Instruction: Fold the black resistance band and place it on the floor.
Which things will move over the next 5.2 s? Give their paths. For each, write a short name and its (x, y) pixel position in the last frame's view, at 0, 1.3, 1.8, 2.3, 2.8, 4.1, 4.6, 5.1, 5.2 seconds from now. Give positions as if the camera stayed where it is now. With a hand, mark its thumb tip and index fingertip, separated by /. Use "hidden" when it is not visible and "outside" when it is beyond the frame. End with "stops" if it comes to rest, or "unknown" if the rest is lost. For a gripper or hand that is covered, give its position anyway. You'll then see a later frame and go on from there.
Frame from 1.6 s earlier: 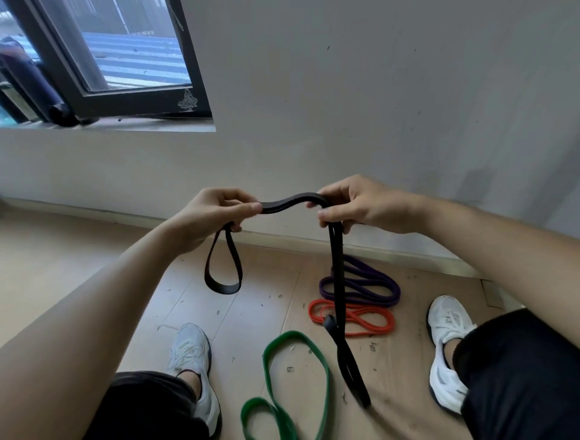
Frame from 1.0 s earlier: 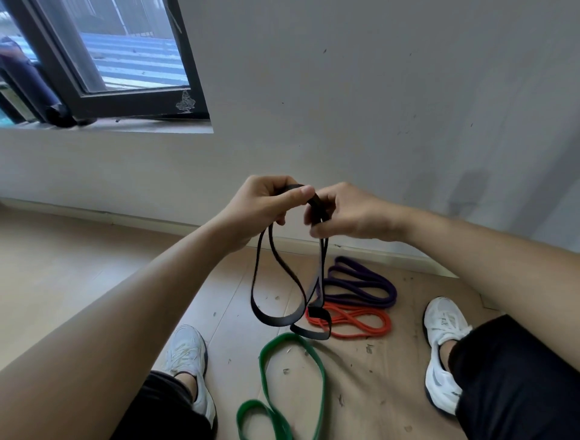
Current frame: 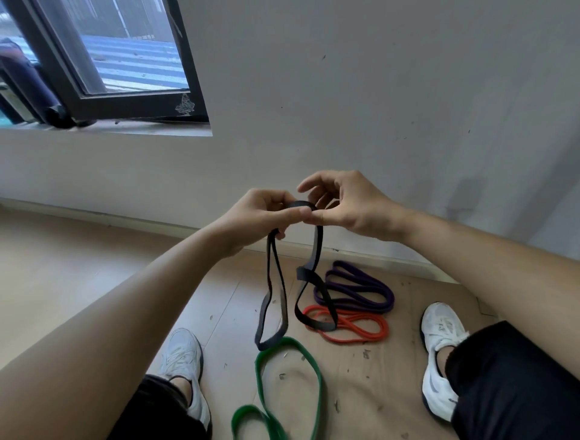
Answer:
black resistance band: (304, 205) (274, 215) (275, 182) (280, 187) (296, 186) (255, 186) (260, 187) (289, 202) (286, 235)
left hand: (308, 210)/(304, 216) (271, 163)/(271, 176) (256, 165)/(258, 176) (263, 176)/(265, 187) (287, 173)/(284, 187) (227, 156)/(231, 169) (223, 156)/(229, 170) (282, 191)/(279, 202) (295, 200)/(287, 210)
right hand: (303, 217)/(299, 191) (285, 255)/(287, 249) (291, 236)/(298, 222) (283, 215)/(287, 217) (307, 241)/(303, 230) (355, 225)/(350, 222) (392, 229)/(382, 229) (340, 225)/(329, 213) (315, 222)/(303, 204)

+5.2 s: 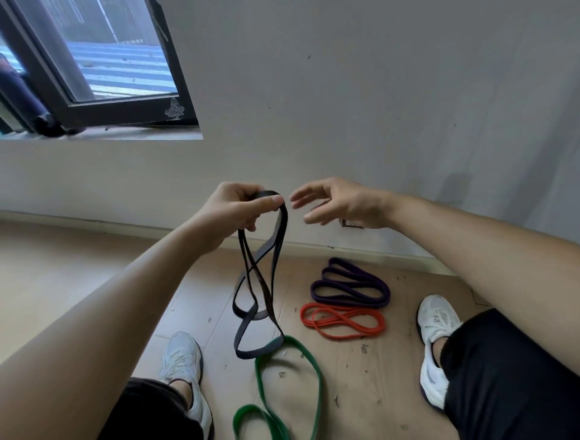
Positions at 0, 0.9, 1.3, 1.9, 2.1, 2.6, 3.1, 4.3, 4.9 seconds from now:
black resistance band: (276, 234) (297, 172) (297, 198) (285, 219) (283, 224) (285, 229) (296, 224) (293, 216) (295, 234)
left hand: (283, 199)/(276, 209) (271, 201)/(270, 193) (285, 173)/(286, 166) (280, 171)/(282, 156) (273, 163)/(274, 148) (216, 159)/(217, 141) (252, 245)/(252, 229) (273, 195)/(273, 217) (301, 212)/(294, 241)
right hand: (305, 220)/(292, 203) (333, 185)/(327, 182) (287, 219)/(283, 207) (265, 240)/(259, 225) (262, 241)/(267, 235) (284, 249)/(281, 243) (293, 239)/(286, 227) (295, 242)/(294, 239) (298, 248)/(289, 233)

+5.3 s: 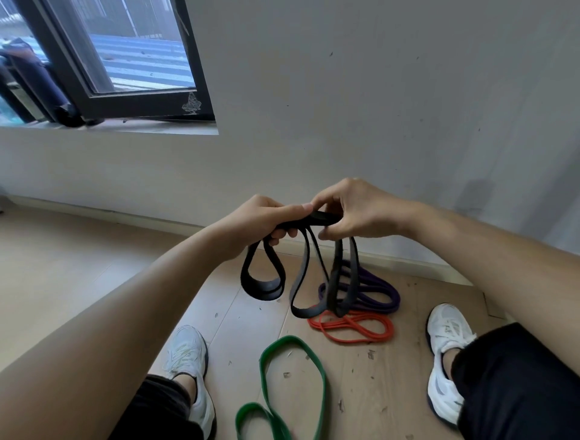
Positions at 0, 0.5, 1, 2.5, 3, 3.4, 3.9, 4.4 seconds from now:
black resistance band: (308, 222) (305, 223) (298, 204) (292, 222) (295, 216) (297, 222) (306, 230) (353, 314)
left hand: (312, 206)/(296, 235) (297, 189)/(301, 223) (285, 200)/(292, 219) (297, 180)/(303, 186) (268, 152)/(274, 159) (277, 152)/(281, 162) (250, 169)/(254, 167) (316, 298)/(318, 301)
right hand: (318, 236)/(307, 220) (303, 253)/(301, 244) (309, 219)/(310, 217) (300, 228)/(293, 217) (299, 209)/(299, 206) (283, 245)/(285, 228) (311, 251)/(304, 233) (377, 328)/(370, 315)

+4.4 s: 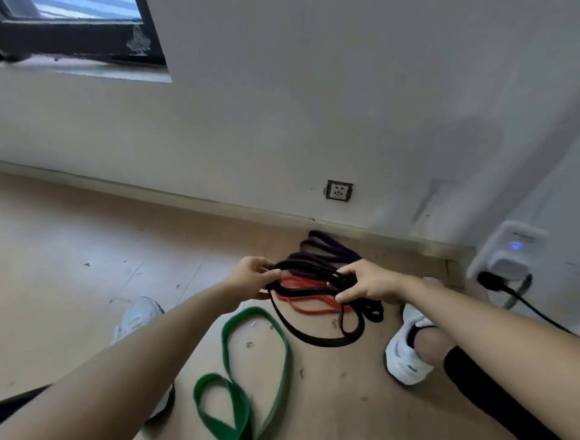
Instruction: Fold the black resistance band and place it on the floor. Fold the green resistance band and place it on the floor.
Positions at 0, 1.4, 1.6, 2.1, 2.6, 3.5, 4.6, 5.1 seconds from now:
black resistance band: (315, 289) (321, 334) (323, 340) (328, 343) (337, 342) (326, 324) (327, 341) (327, 341)
green resistance band: (243, 381) (243, 381) (243, 381) (243, 381) (243, 381) (243, 381) outside outside
left hand: (277, 272)/(280, 274) (303, 347)/(300, 327) (314, 377)/(310, 335) (307, 360)/(314, 349) (313, 352)/(328, 318) (261, 370)/(258, 338) (200, 377)/(207, 364) (169, 268)/(169, 270)
right hand: (338, 303)/(332, 289) (341, 324)/(337, 308) (346, 332)/(342, 316) (354, 321)/(351, 307) (355, 322)/(351, 312) (300, 358)/(296, 343) (255, 365)/(250, 347) (237, 298)/(233, 278)

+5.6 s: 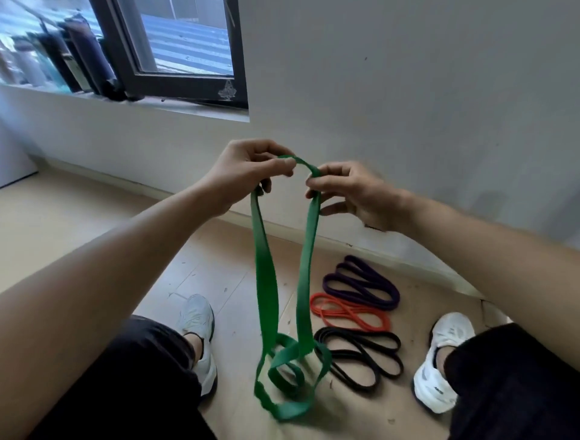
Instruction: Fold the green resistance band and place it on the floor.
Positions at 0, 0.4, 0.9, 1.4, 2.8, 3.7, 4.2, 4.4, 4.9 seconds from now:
green resistance band: (285, 318) (303, 311) (299, 283) (299, 287) (283, 285) (275, 283) (268, 265) (273, 249) (278, 194)
left hand: (289, 165)/(290, 162) (296, 212)/(299, 214) (295, 183)/(305, 196) (296, 188)/(300, 188) (256, 223)/(263, 188) (247, 227)/(250, 214) (240, 180)/(242, 171) (211, 153)/(215, 149) (220, 152)/(228, 146)
right hand: (311, 186)/(306, 186) (326, 208)/(325, 211) (326, 186)/(320, 198) (313, 196)/(304, 208) (268, 233)/(260, 224) (252, 237)/(252, 224) (249, 247)/(246, 234) (255, 227)/(252, 216) (266, 125)/(269, 109)

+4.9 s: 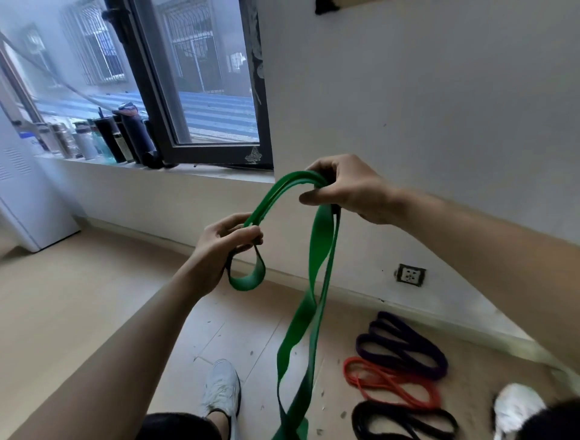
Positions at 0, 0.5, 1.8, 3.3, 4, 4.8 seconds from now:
green resistance band: (317, 272) (344, 303) (340, 328) (354, 309) (349, 293) (362, 325)
left hand: (258, 230)/(263, 220) (343, 219)/(335, 213) (355, 264)/(346, 257) (364, 246)/(355, 249) (331, 223)/(320, 229) (375, 262)/(366, 250)
right hand: (301, 202)/(303, 187) (325, 236)/(324, 206) (351, 272)/(349, 249) (359, 255)/(357, 233) (355, 282)/(361, 274) (361, 296)/(366, 286)

